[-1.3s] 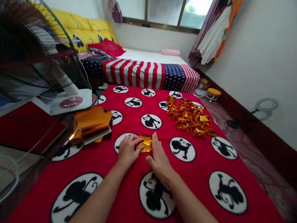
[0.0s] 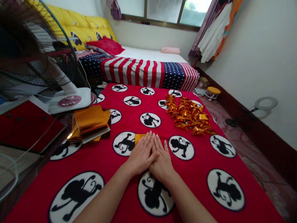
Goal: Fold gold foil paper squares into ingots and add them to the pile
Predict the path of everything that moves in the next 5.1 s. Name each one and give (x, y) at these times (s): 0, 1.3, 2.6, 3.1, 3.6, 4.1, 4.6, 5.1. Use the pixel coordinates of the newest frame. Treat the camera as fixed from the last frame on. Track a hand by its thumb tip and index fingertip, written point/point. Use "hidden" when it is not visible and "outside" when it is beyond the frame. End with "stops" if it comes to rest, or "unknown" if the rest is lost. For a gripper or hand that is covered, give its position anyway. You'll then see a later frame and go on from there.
left hand: (158, 153)/(156, 136) (140, 144)/(139, 133) (156, 155)/(152, 138) (141, 154)/(144, 136) (138, 140)/(141, 138) (133, 133)/(129, 126) stops
right hand: (147, 155)/(148, 138) (146, 145)/(158, 132) (151, 154)/(153, 138) (154, 152)/(153, 137) (154, 146)/(152, 138) (150, 138)/(151, 131) (156, 136)/(153, 131) (151, 138)/(149, 141)

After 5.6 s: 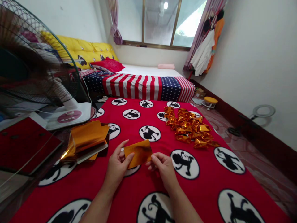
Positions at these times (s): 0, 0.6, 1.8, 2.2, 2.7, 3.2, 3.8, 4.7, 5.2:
left hand: (134, 153)/(127, 141) (135, 154)/(127, 141) (134, 154)/(128, 142) (132, 156)/(131, 143) (135, 162)/(146, 151) (136, 161)/(141, 149) (132, 160)/(136, 149) (132, 161)/(132, 148) (124, 159)/(129, 148)
right hand: (152, 154)/(149, 160) (150, 155)/(149, 161) (149, 158)/(150, 167) (149, 162)/(150, 166) (149, 161)/(151, 166) (146, 161)/(139, 148) (135, 165)/(138, 150) (134, 165)/(139, 150) (142, 168)/(145, 150)

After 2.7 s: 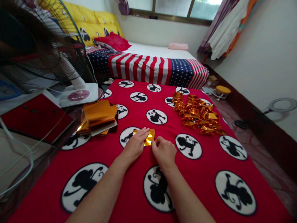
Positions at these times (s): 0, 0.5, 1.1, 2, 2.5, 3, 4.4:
left hand: (142, 140)/(153, 132) (143, 140)/(148, 130) (140, 139)/(143, 129) (140, 139)/(140, 128) (132, 136)/(136, 128) (138, 133)/(143, 130) (136, 131)/(135, 125)
right hand: (155, 141)/(156, 145) (152, 140)/(146, 128) (142, 143)/(145, 130) (142, 142)/(146, 131) (148, 146)/(151, 131) (159, 136)/(154, 138) (160, 137)/(162, 137)

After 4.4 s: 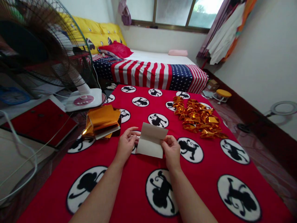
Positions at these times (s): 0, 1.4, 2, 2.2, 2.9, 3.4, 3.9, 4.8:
left hand: (138, 134)/(137, 129) (145, 141)/(147, 144) (141, 141)/(142, 142) (141, 141)/(141, 142) (140, 139)/(140, 141) (139, 140)/(140, 142) (138, 139)/(139, 142) (138, 140)/(139, 138)
right hand: (161, 140)/(164, 141) (159, 143)/(156, 143) (159, 141)/(160, 142) (161, 140)/(160, 142) (162, 142)/(162, 145) stops

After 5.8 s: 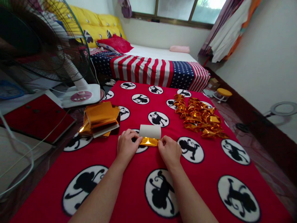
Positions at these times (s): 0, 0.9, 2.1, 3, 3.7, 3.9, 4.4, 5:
gold foil paper sheet: (150, 136) (150, 136) (150, 136) (150, 135) (150, 136) (150, 136) (150, 136) (155, 129)
left hand: (141, 137)/(139, 139) (139, 138)/(139, 140) (144, 143)/(144, 142) (147, 143)/(144, 142) (146, 142)/(143, 143) (143, 142)/(143, 143) (143, 142)/(143, 140) (153, 134)/(150, 133)
right hand: (162, 141)/(162, 144) (162, 141)/(162, 144) (157, 144)/(158, 141) (157, 144)/(158, 141) (153, 144)/(159, 141) (160, 145)/(160, 143) (157, 141)/(160, 143) (161, 135)/(162, 132)

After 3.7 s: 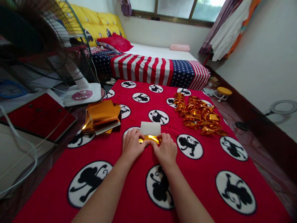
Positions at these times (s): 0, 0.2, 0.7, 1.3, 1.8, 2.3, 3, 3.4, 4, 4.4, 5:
gold foil paper sheet: (150, 133) (150, 133) (151, 133) (155, 126) (157, 127) (157, 129) (153, 131) (160, 128) (155, 129) (150, 122) (154, 126)
left hand: (147, 139)/(144, 140) (143, 139)/(144, 140) (143, 139)/(144, 137) (153, 131)/(150, 130) (155, 132)/(154, 132) (156, 134)/(154, 133) (154, 135)/(147, 126) (145, 129)/(138, 123) (150, 132)/(149, 135) (146, 128)/(145, 132) (150, 130)/(149, 132)
right hand: (154, 140)/(159, 138) (160, 142)/(160, 140) (157, 138)/(160, 140) (161, 132)/(162, 129) (157, 134)/(159, 130) (159, 134)/(158, 131) (155, 137)/(155, 132) (161, 134)/(161, 130) (161, 133)/(160, 138) (157, 133)/(157, 136) (166, 131)/(166, 141)

